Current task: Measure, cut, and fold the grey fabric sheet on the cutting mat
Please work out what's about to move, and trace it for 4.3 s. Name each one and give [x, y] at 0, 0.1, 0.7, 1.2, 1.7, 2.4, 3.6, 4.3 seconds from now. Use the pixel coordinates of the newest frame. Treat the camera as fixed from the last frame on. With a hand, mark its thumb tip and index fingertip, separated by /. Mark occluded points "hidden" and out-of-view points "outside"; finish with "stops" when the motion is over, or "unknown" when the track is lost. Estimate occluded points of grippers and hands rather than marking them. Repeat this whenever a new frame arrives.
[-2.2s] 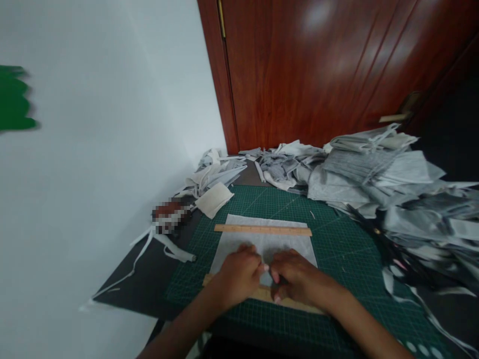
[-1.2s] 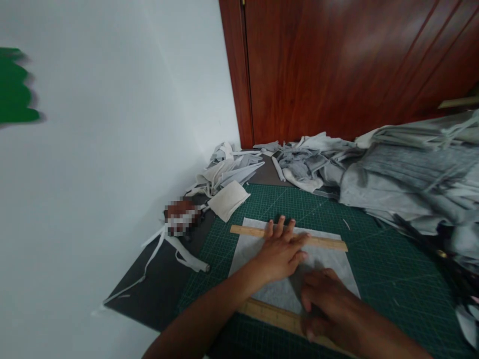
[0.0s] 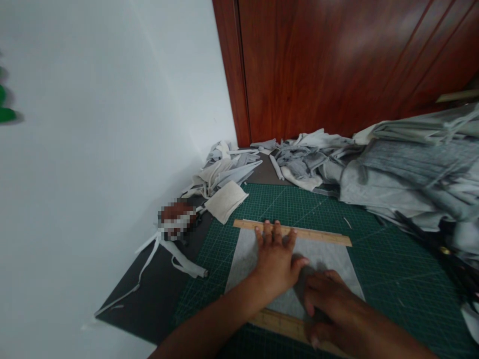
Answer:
pink tailor's chalk: hidden hidden hidden hidden [398, 296] [417, 299] hidden hidden
right hand: [312, 337]/[311, 323] [312, 339]/[311, 323] [312, 345]/[311, 322] [307, 344]/[309, 316] [305, 339]/[310, 313] [408, 239]/[414, 244] unknown

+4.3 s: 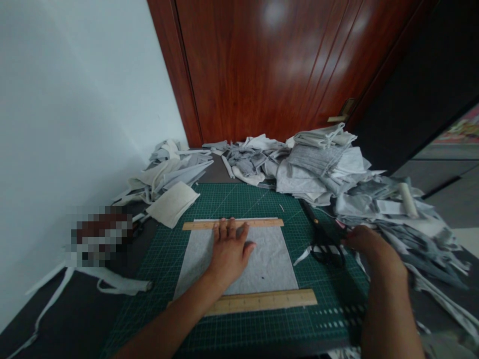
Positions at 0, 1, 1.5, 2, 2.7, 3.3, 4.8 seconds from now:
right hand: [344, 241]/[351, 242] [271, 235]/[271, 233] [274, 229]/[275, 231] [274, 233]/[274, 232] [325, 202]/[324, 200] [312, 208]/[311, 207] unknown

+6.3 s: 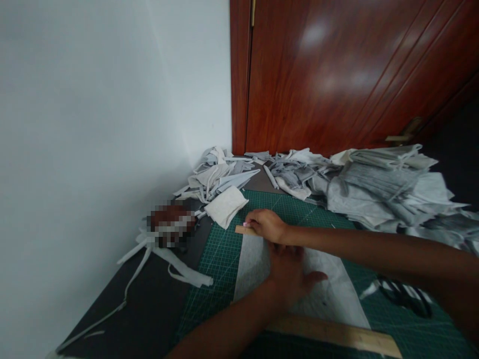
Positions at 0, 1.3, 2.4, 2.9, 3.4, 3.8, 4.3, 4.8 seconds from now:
left hand: [329, 276]/[302, 242] [334, 282]/[300, 238] [332, 280]/[299, 237] [332, 279]/[300, 238] [329, 278]/[298, 237] [329, 277]/[298, 236] [327, 276]/[299, 237] [322, 275]/[305, 253]
right hand: [248, 224]/[246, 229] [270, 232]/[269, 235] [294, 233]/[291, 237] [304, 234]/[303, 238] [318, 239]/[316, 234] [339, 234]/[329, 241] [345, 231]/[337, 231] [338, 221]/[337, 219]

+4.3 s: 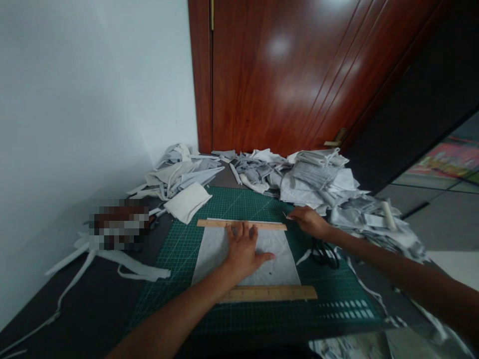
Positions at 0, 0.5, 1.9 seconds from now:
narrow wooden ruler: [242, 225] [247, 232] [281, 203]
left hand: [274, 255]/[255, 227] [271, 255]/[259, 239] [235, 227]/[230, 225]
right hand: [291, 219]/[286, 219] [287, 211]/[287, 210] [278, 264]/[274, 252]

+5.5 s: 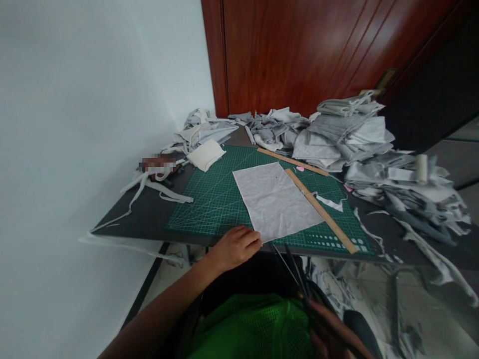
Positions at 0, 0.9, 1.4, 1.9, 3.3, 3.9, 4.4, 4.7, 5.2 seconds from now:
black scissors: [301, 286] [277, 281] [273, 282] [273, 283] [271, 285] [270, 285] [270, 285] [271, 285] [271, 267]
left hand: [259, 242]/[258, 246] [254, 248]/[259, 249] [254, 248]/[258, 248] [253, 249]/[258, 248] [251, 247]/[257, 248] [250, 247]/[259, 248] [250, 246]/[258, 248] [249, 243]/[257, 248] [245, 243]/[255, 248]
right hand: [340, 339]/[302, 303] [288, 310]/[271, 282] [281, 312]/[268, 284] [280, 317]/[266, 290] [282, 321]/[265, 290] [280, 320]/[264, 290] [276, 320]/[264, 291] [286, 313]/[271, 293] [277, 284]/[271, 272]

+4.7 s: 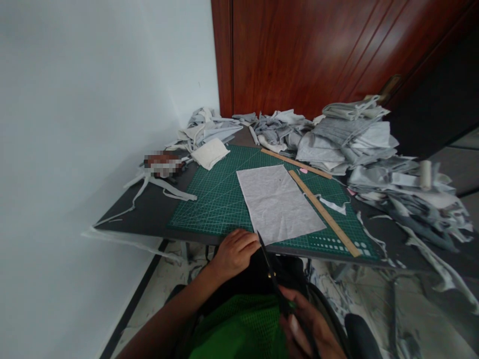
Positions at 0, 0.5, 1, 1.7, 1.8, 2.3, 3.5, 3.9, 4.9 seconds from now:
black scissors: [275, 285] [274, 268] [274, 263] [274, 263] [274, 264] [273, 265] [272, 265] [273, 265] [269, 250]
right hand: [290, 314]/[273, 294] [281, 285]/[274, 273] [284, 277]/[274, 269] [281, 279]/[274, 269] [282, 280]/[274, 270] [278, 280]/[271, 269] [278, 285]/[271, 268] [280, 281]/[273, 269] [275, 262]/[268, 256]

